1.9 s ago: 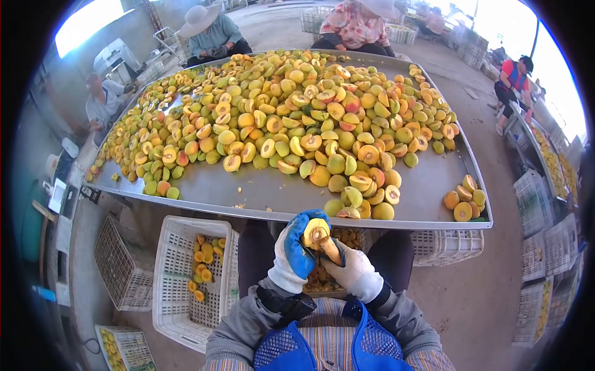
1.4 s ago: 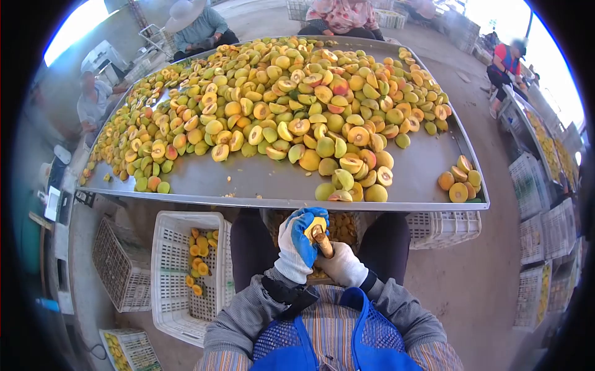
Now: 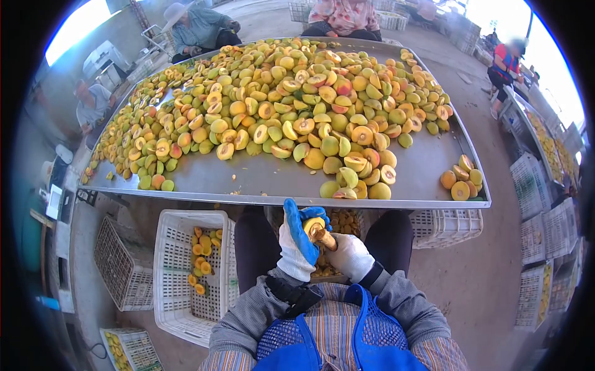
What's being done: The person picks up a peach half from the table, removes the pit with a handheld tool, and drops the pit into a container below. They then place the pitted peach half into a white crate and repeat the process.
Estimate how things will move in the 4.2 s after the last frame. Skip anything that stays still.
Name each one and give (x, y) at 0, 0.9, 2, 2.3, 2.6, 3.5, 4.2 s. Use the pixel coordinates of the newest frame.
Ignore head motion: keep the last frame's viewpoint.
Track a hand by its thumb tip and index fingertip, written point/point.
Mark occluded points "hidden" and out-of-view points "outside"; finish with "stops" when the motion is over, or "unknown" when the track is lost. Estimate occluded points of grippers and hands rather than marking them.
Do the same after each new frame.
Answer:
wooden-handled pitting tool: (326, 239) (338, 263) (327, 252) (327, 253) (329, 252) (321, 230) (319, 254)
peach half: (314, 228) (334, 249) hidden hidden hidden hidden hidden
peach half: (379, 192) (379, 192) (379, 192) (379, 192) (377, 168) (294, 214) (303, 231)
left hand: (290, 206)/(315, 212) (334, 220)/(344, 246) (335, 197)/(350, 185) (345, 191)/(359, 184) (372, 193)/(379, 191) (274, 195)/(302, 199) (290, 200)/(316, 221)
right hand: (323, 252)/(324, 244) (331, 284)/(319, 270) (331, 260)/(333, 257) (329, 262)/(334, 258) (329, 260)/(334, 253) (315, 241)/(321, 218) (308, 268)/(305, 259)

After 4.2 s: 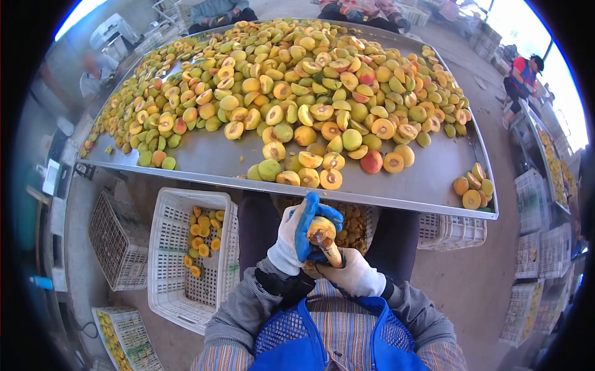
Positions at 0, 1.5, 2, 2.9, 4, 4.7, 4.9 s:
wooden-handled pitting tool: (331, 252) (319, 260) (337, 238) (325, 229) (320, 241) (322, 259) (331, 244)
peach half: (321, 230) (314, 243) hidden hidden hidden hidden hidden
peach half: (270, 170) (270, 170) (270, 170) (293, 204) (315, 224) (266, 227) hidden
left hand: (309, 195)/(334, 219) (330, 211)/(329, 238) (239, 185)/(228, 168) (275, 182)/(304, 188) (304, 197)/(321, 217) (243, 197)/(276, 214) (234, 198)/(214, 187)
right hand: (319, 267)/(316, 256) (306, 272)/(305, 270) (337, 248)/(344, 235) (319, 243)/(321, 220) (316, 252)/(320, 247) (320, 281)/(318, 274) (335, 256)/(341, 248)

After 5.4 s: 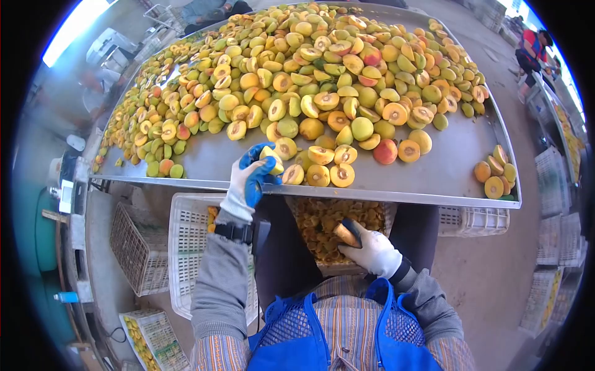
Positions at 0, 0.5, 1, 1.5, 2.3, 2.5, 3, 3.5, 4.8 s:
wooden-handled pitting tool: (346, 235) (334, 246) (344, 245) (340, 243) (336, 247) (334, 250) (349, 248) (351, 237) (340, 248)
peach half: (271, 160) (313, 229) (305, 224) (317, 231) (324, 235) (329, 239) hidden hidden hidden
peach half: (293, 175) (293, 175) (293, 175) (293, 175) (293, 175) (293, 175) (293, 175) (303, 171) (324, 241)
left hand: (269, 157)/(273, 149) (285, 209)/(322, 203) (284, 204)/(312, 205) (303, 218)/(322, 204) (313, 207)/(334, 222) (326, 212)/(337, 229) (246, 217)/(236, 216) (309, 174)/(294, 159) (302, 206)/(335, 213)
right hand: (344, 248)/(350, 222) (331, 260)/(337, 229) (338, 258)/(344, 230) (333, 258)/(339, 235) (332, 258)/(337, 250) (332, 268)/(335, 257) (345, 264)/(348, 255) (349, 249)/(359, 228) (338, 266)/(338, 246)

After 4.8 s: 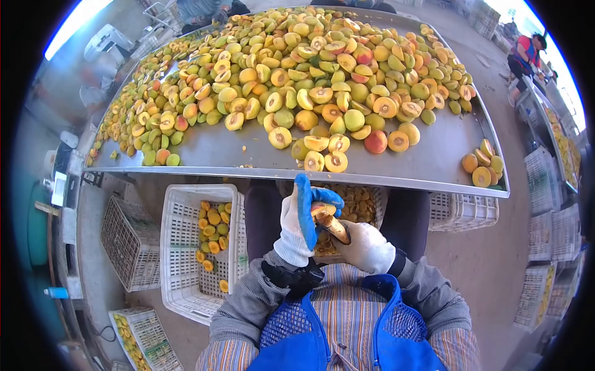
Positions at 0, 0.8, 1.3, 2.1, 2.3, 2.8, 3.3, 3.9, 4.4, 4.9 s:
wooden-handled pitting tool: (335, 228) (336, 229) (363, 204) (332, 218) (332, 220) (332, 236) (339, 240) (341, 227) (333, 212) (335, 221)
peach half: (322, 211) (223, 202) hidden hidden hidden hidden hidden hidden hidden hidden
peach half: (280, 137) (280, 137) (284, 132) (309, 201) (314, 209) (313, 217) (249, 218) hidden hidden hidden
peach half: (300, 149) (300, 149) (300, 149) (300, 149) (300, 149) (300, 149) (300, 149) (303, 144) (308, 192) (316, 208)
left hand: (300, 180)/(330, 190) (205, 189)/(223, 187) (286, 146)/(287, 129) (272, 179)/(312, 179) (280, 185)/(317, 186) (290, 181)/(323, 214) (239, 193)/(257, 210) (302, 160)/(300, 138) (292, 183)/(317, 171) (312, 195)/(326, 197)
right hand: (333, 245)/(332, 226) (340, 242)/(342, 232) (358, 213)/(363, 201) (327, 229)/(334, 203) (327, 233)/(331, 210) (321, 258)/(319, 254) (343, 254)/(348, 249) (340, 238)/(345, 224) (328, 225)/(335, 197) (337, 234)/(339, 209)

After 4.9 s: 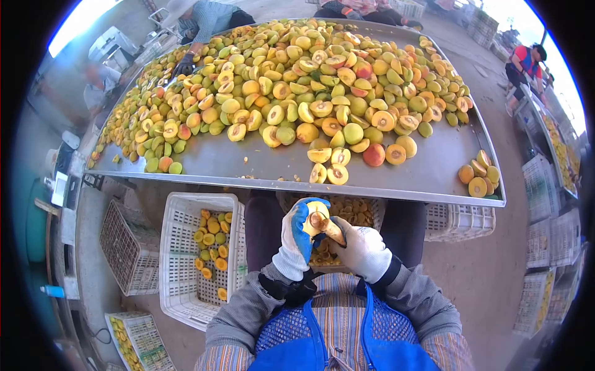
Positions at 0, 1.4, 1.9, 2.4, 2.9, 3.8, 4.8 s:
wooden-handled pitting tool: (333, 231) (330, 241) (328, 240) (349, 229) (343, 228) (333, 223) (326, 248)
peach half: (315, 218) (312, 230) (317, 223) hidden hidden hidden hidden
peach half: (271, 136) (271, 136) (271, 136) (271, 136) (282, 147) (316, 210) (319, 235)
left hand: (311, 206)/(324, 208) (319, 201)/(321, 228) (301, 183)/(325, 218) (234, 204)/(215, 196) (280, 150)/(275, 142) (321, 197)/(325, 196) (316, 216)/(337, 224)
right hand: (335, 244)/(337, 220) (326, 263)/(330, 260) (325, 251)/(327, 240) (347, 243)/(352, 230) (341, 239)/(345, 224) (332, 233)/(336, 212) (315, 265)/(304, 248)

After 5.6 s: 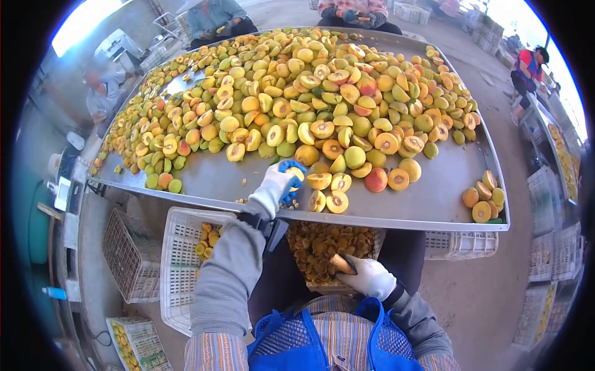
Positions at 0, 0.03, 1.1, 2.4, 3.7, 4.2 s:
wooden-handled pitting tool: (342, 264) (344, 261) (334, 259) (341, 272) (326, 254) (329, 260)
peach half: (294, 176) (291, 178) (320, 242) (249, 248) hidden hidden
peach half: (317, 200) (317, 200) (317, 200) (317, 200) (296, 232) (309, 254)
left hand: (298, 180)/(301, 170) (294, 178)/(300, 171) (290, 222)/(326, 229) (242, 231)/(255, 244) (280, 214)/(300, 208) (289, 227)/(322, 234)
right hand: (340, 277)/(345, 258) (339, 274)/(345, 254) (333, 273)/(339, 248) (346, 283)/(351, 271) (322, 268)/(332, 242) (326, 270)/(328, 251)

